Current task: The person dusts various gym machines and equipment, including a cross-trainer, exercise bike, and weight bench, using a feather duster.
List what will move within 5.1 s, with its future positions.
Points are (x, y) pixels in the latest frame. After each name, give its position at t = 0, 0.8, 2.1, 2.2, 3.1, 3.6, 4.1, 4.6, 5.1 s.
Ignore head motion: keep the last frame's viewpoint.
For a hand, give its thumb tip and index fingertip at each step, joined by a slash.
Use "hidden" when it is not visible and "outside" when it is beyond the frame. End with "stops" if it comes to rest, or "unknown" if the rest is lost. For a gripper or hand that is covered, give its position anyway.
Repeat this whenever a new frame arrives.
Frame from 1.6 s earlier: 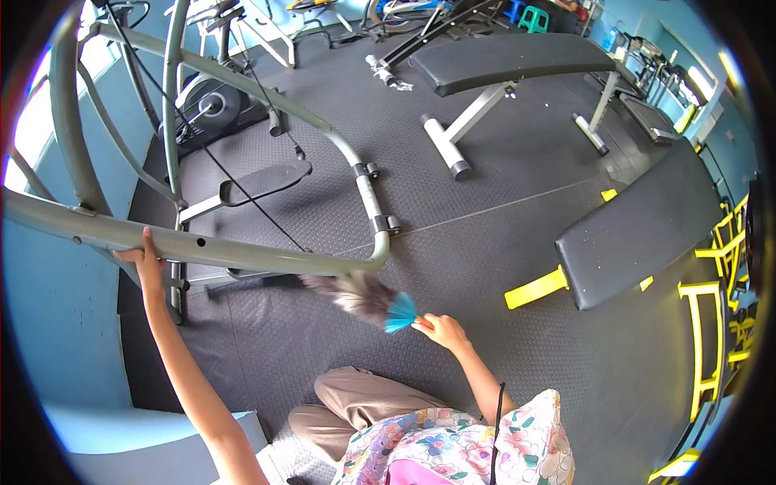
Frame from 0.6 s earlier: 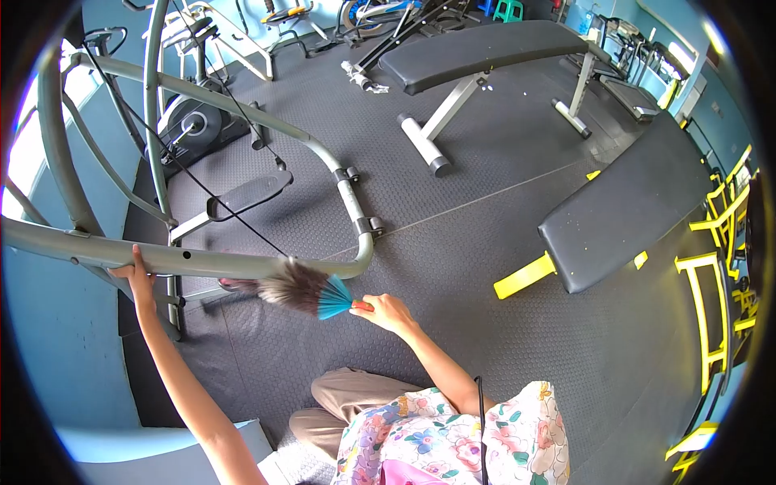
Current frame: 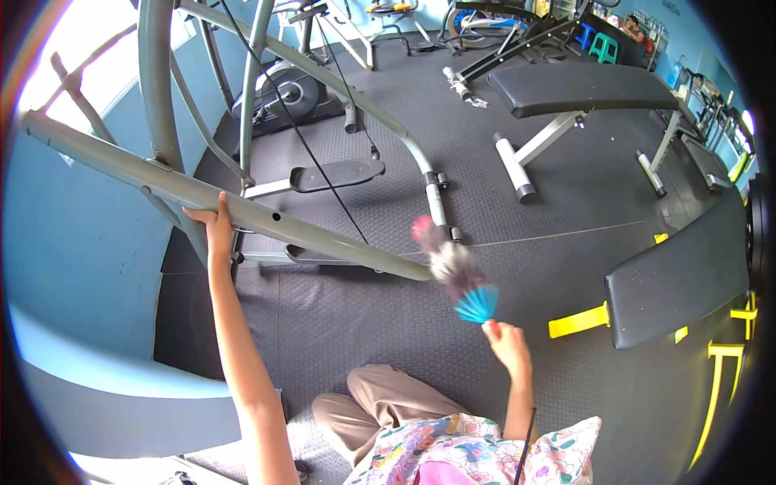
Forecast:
feather duster: (461, 275) (431, 285) (429, 305) (417, 306) (399, 301) (354, 303) hidden hidden hidden
left hand: (223, 191)/(184, 208) (224, 190)/(186, 208) (251, 205)/(202, 199) (249, 206)/(202, 199) (252, 203)/(195, 210) (273, 419)/(253, 407) unknown
right hand: (486, 327)/(497, 336) (462, 337)/(471, 354) (462, 361)/(466, 377) (454, 361)/(459, 377) (423, 361)/(425, 381) (400, 352)/(406, 384) unknown

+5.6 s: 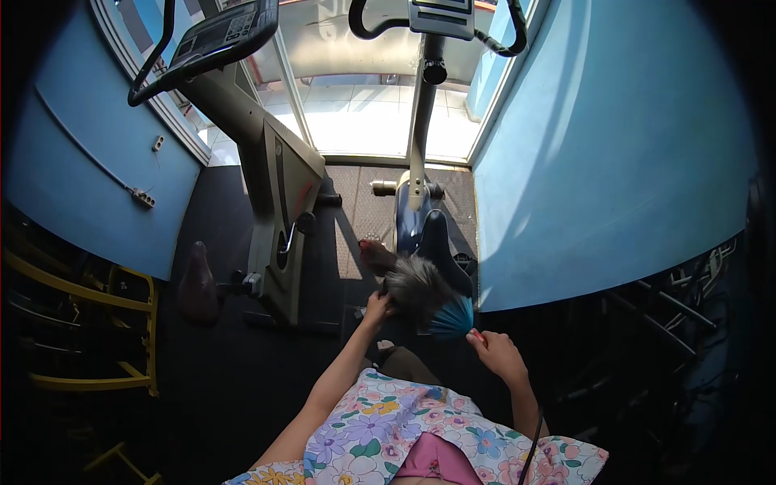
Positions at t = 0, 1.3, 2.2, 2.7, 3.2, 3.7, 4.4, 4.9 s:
feather duster: (424, 293) (412, 280) (476, 285) (467, 283) (463, 300) (462, 330) (414, 351) (384, 367)
right hand: (472, 332)/(482, 342) (463, 325)/(475, 330) (503, 334)/(509, 339) (480, 346)/(485, 349) (462, 369)/(469, 366) (436, 397)/(446, 394) (403, 415)/(412, 412) (384, 430)/(394, 428)

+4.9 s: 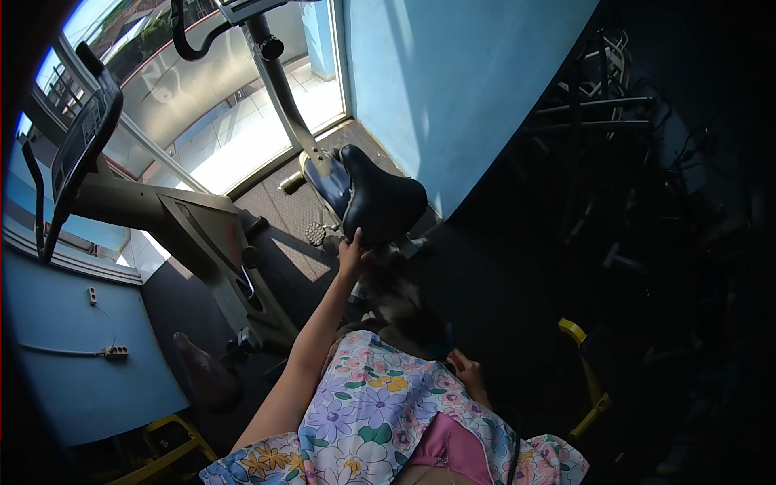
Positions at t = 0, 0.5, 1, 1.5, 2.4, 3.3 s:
feather duster: (403, 306) (425, 282) (419, 284) (418, 291) (410, 275) (453, 186)
right hand: (451, 357)/(457, 350) (456, 339)/(463, 332) (451, 336)/(458, 326) (452, 340)/(458, 330) (446, 325)/(452, 315) (484, 242)/(487, 236)

